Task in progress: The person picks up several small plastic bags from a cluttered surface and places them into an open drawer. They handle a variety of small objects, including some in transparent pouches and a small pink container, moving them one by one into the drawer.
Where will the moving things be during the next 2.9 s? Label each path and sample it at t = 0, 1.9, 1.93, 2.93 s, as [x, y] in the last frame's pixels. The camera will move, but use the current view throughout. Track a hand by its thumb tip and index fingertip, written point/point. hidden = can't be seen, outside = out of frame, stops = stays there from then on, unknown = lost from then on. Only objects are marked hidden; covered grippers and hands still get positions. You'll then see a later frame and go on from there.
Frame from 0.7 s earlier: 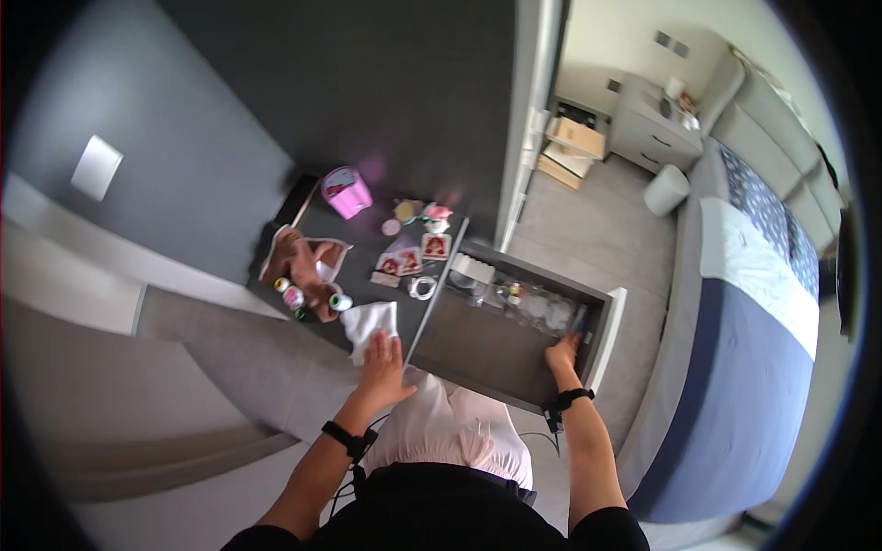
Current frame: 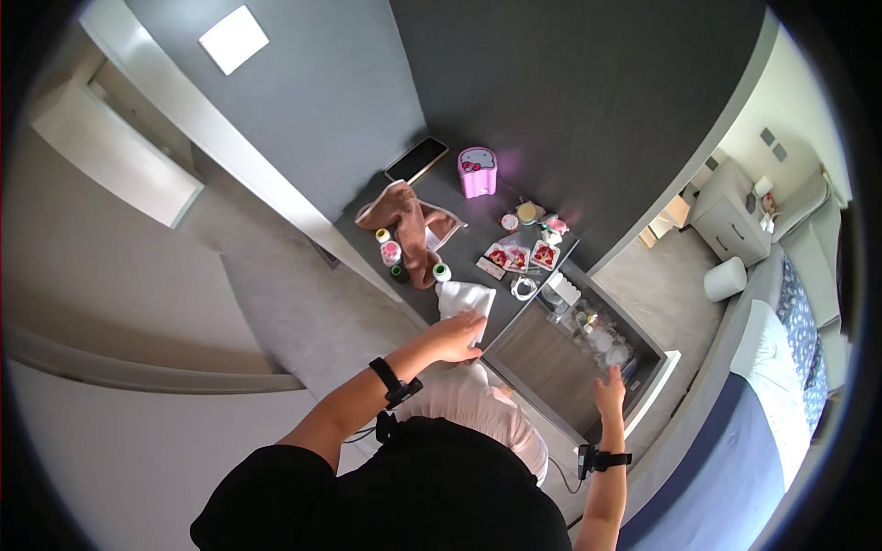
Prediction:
white cloth: [466, 303] [482, 297] stops
brown towel: [411, 227] [411, 227] [411, 227] [435, 231]
left hand: [476, 354]/[482, 318] [407, 293]/[409, 275] [410, 294]/[411, 276] [408, 206]/[408, 200]
right hand: [595, 380]/[610, 365] [490, 312]/[481, 297] [489, 310]/[481, 297] [490, 316]/[487, 308]

